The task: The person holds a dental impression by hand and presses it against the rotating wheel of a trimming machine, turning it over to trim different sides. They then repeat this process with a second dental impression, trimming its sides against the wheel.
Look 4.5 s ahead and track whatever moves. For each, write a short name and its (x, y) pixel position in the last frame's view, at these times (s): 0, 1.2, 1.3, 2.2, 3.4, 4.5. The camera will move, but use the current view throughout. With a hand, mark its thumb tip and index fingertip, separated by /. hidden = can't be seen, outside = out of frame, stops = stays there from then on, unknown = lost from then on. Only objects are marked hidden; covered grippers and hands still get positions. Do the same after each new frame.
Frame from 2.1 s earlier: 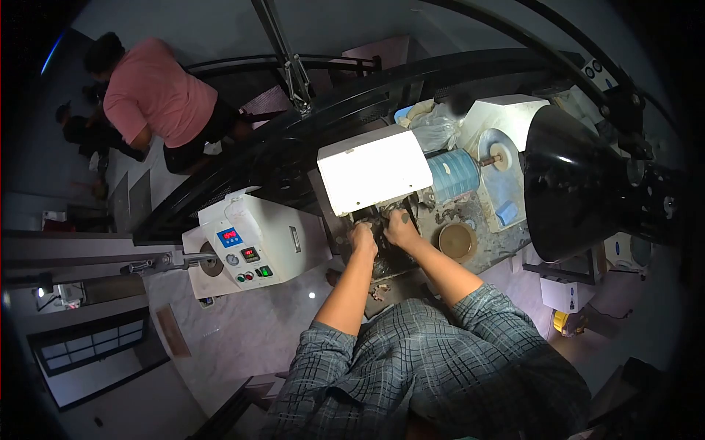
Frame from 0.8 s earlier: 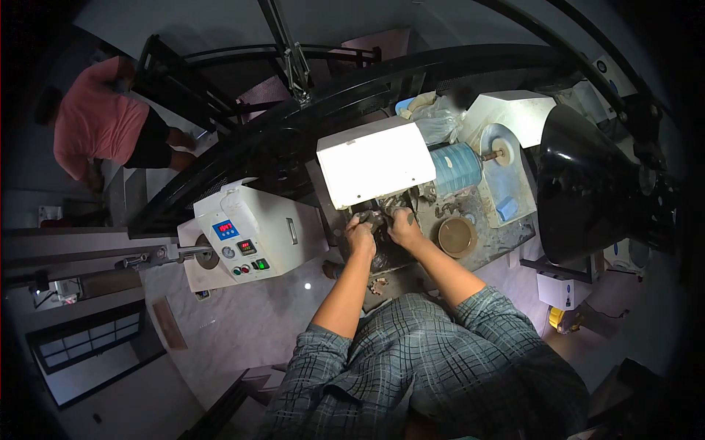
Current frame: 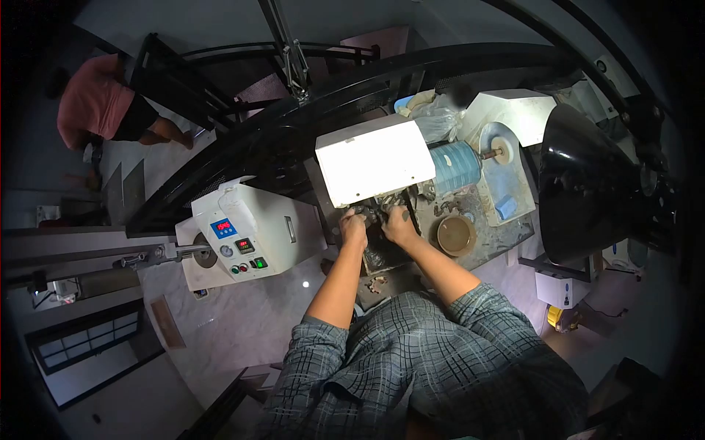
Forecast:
left hand: (361, 213)/(353, 205) (367, 216)/(363, 208) (372, 216)/(367, 210) (371, 214)/(368, 211) (366, 213)/(366, 209) (365, 208)/(361, 196)

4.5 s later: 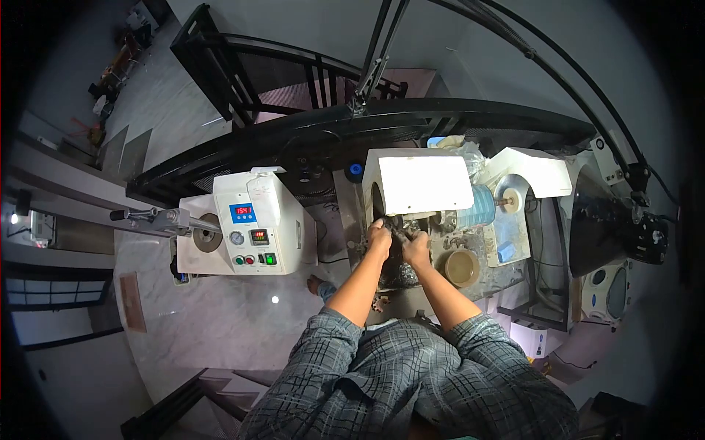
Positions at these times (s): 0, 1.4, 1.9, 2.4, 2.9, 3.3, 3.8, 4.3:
small slurry-coated dental impression: (393, 227) (395, 238) (397, 232) (396, 254) (396, 252) (396, 250) (395, 248) (395, 235)
left hand: (385, 228)/(381, 216) (395, 241)/(391, 227) (388, 233)/(390, 231) (387, 257)/(381, 245) (385, 263)/(383, 250) (386, 265)/(384, 254) (390, 250)/(387, 240) (388, 234)/(385, 231)
right hand: (399, 233)/(411, 233) (409, 246)/(409, 236) (407, 238)/(411, 229) (405, 265)/(412, 245) (410, 272)/(413, 268) (421, 256)/(420, 256) (417, 252)/(414, 240) (412, 232)/(413, 228)

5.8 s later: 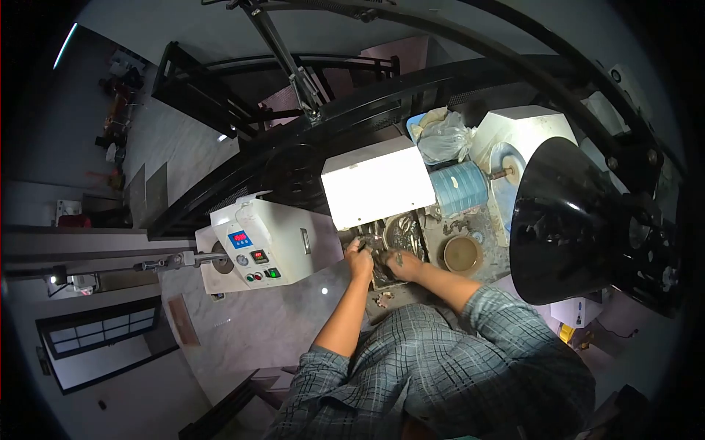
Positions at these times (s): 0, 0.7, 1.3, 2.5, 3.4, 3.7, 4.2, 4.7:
small slurry-coated dental impression: (365, 243) (381, 233) (380, 235) (364, 237) (374, 233) stops
left hand: (369, 245)/(364, 237) (376, 230)/(370, 225) (376, 233)/(368, 226) (369, 239)/(369, 233) (376, 235)/(366, 228) (375, 230)/(367, 223) (379, 240)/(378, 227) (373, 235)/(368, 229)
right hand: (392, 270)/(388, 257) (396, 229)/(400, 225) (398, 230)/(400, 228) (397, 256)/(399, 229) (398, 233)/(401, 232) (392, 227)/(399, 226) (396, 238)/(395, 229) (393, 233)/(395, 226)

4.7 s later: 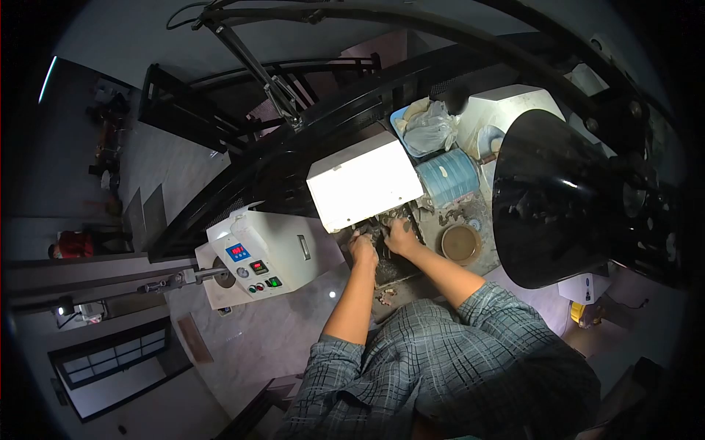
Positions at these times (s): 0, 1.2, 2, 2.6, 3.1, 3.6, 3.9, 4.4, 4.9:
small slurry-coated dental impression: (373, 232) (375, 231) (375, 231) (360, 239) (366, 238) (374, 231) (371, 239) (374, 232) (360, 238)
right hand: (388, 230)/(389, 223) (386, 224)/(392, 226) (389, 226)/(392, 225) (387, 256)/(383, 241) (397, 244)/(393, 237) (391, 227)/(390, 224) (397, 238)/(396, 227) (389, 227)/(390, 225) (395, 273)/(398, 257)

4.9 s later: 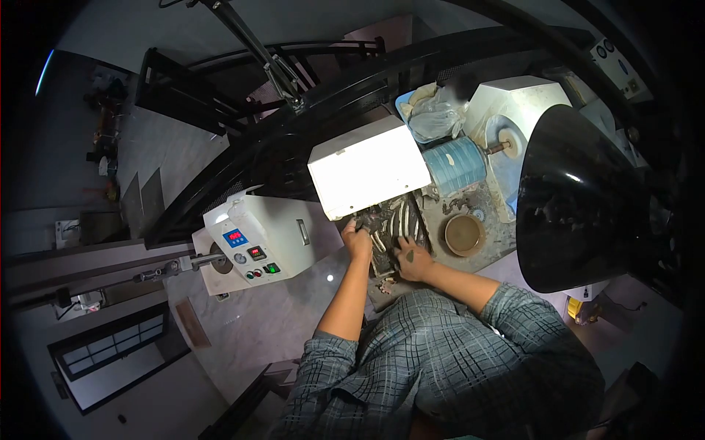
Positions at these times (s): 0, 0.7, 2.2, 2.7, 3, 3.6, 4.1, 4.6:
small slurry-coated dental impression: (361, 224) (377, 218) (365, 223) (376, 220) (376, 215) (376, 219) (362, 223) (367, 225)
right hand: (397, 261)/(400, 245) (391, 215)/(393, 207) (396, 260)/(394, 253) (396, 217)/(397, 212) (389, 210)/(395, 208) (393, 215)/(396, 214) (394, 239)/(398, 221) (397, 226)/(390, 222)

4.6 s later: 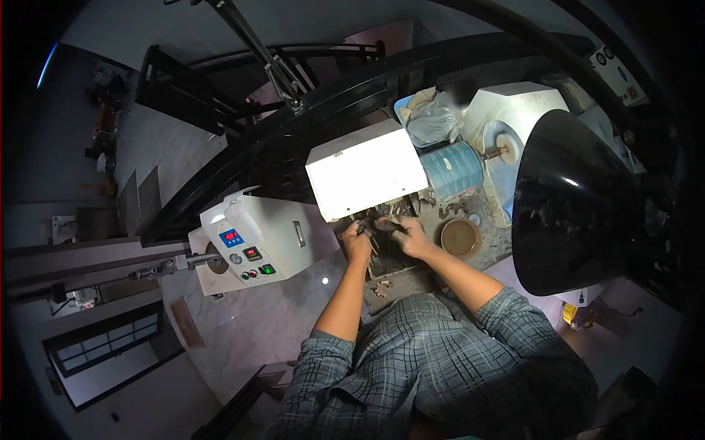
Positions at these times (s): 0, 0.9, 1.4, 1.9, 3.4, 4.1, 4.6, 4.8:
left hand: (366, 231)/(368, 222) (369, 224)/(365, 216) (371, 225)/(367, 219) (375, 225)/(367, 216) (369, 221)/(362, 215) (377, 227)/(367, 216) (372, 232)/(365, 224) (379, 238)/(373, 227)
right hand: (394, 229)/(386, 225) (387, 215)/(392, 215) (387, 216)/(392, 216) (389, 216)/(395, 217) (386, 216)/(392, 217) (393, 221)/(396, 220) (388, 225)/(386, 212) (394, 227)/(391, 218)

